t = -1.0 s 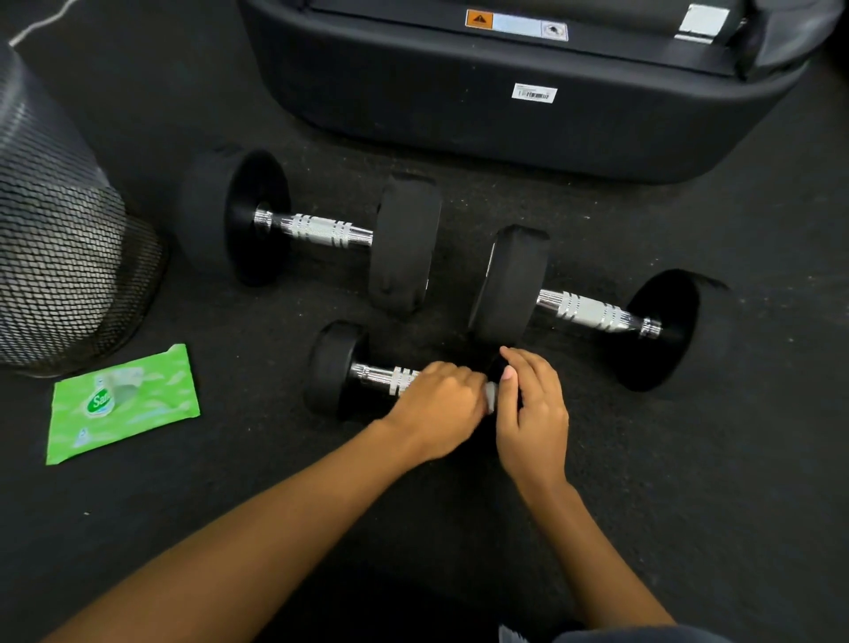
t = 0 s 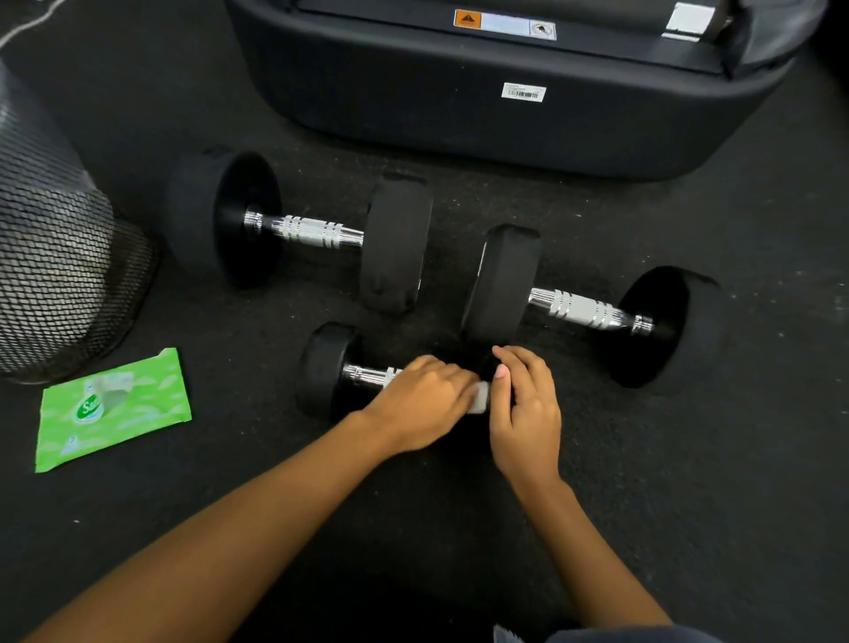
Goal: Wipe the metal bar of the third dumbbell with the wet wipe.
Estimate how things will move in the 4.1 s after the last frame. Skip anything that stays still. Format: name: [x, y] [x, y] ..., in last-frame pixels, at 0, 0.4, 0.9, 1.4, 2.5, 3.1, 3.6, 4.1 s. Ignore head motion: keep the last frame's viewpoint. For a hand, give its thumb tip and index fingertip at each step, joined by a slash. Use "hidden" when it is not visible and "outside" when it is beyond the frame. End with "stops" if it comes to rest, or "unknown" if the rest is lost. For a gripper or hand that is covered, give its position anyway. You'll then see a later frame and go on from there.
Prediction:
white wet wipe: [478, 396] [480, 396] [466, 396] [463, 398] [469, 400] [464, 384] [467, 383] [477, 398]
left hand: [476, 387]/[469, 386] [479, 385]/[472, 385] [465, 384]/[463, 377] [462, 403]/[463, 379] [458, 409]/[468, 388] [465, 369]/[457, 373] [463, 364]/[451, 370] [468, 415]/[476, 383]

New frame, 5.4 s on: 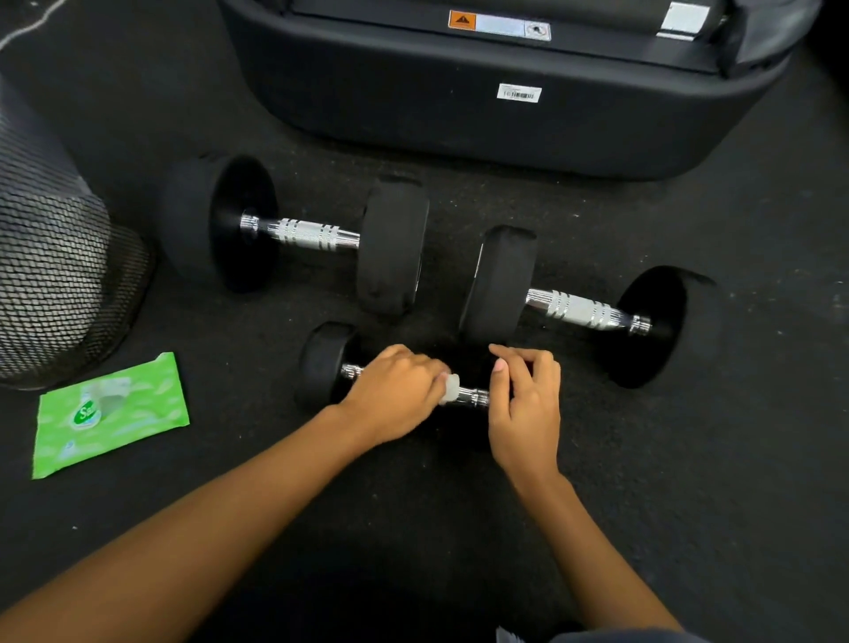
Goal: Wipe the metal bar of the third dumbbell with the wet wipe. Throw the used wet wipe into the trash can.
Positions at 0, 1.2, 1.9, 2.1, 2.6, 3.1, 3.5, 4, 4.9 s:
white wet wipe: [451, 388] [463, 401] [473, 401] [453, 396] [454, 388] [449, 385] [458, 396] [441, 345] outside
left hand: [445, 371]/[441, 375] [461, 407]/[465, 382] [467, 414]/[474, 382] [452, 399]/[453, 376] [456, 386]/[450, 378] [452, 389]/[453, 371] [463, 407]/[466, 379] [451, 367]/[447, 318] outside
right hand: [504, 362]/[492, 344] [500, 362]/[492, 343] [501, 361]/[496, 350] [502, 362]/[496, 350] [502, 364]/[495, 351] [502, 362]/[495, 351] [502, 363]/[496, 352] [489, 349]/[486, 336] [19, 52]/[10, 36]

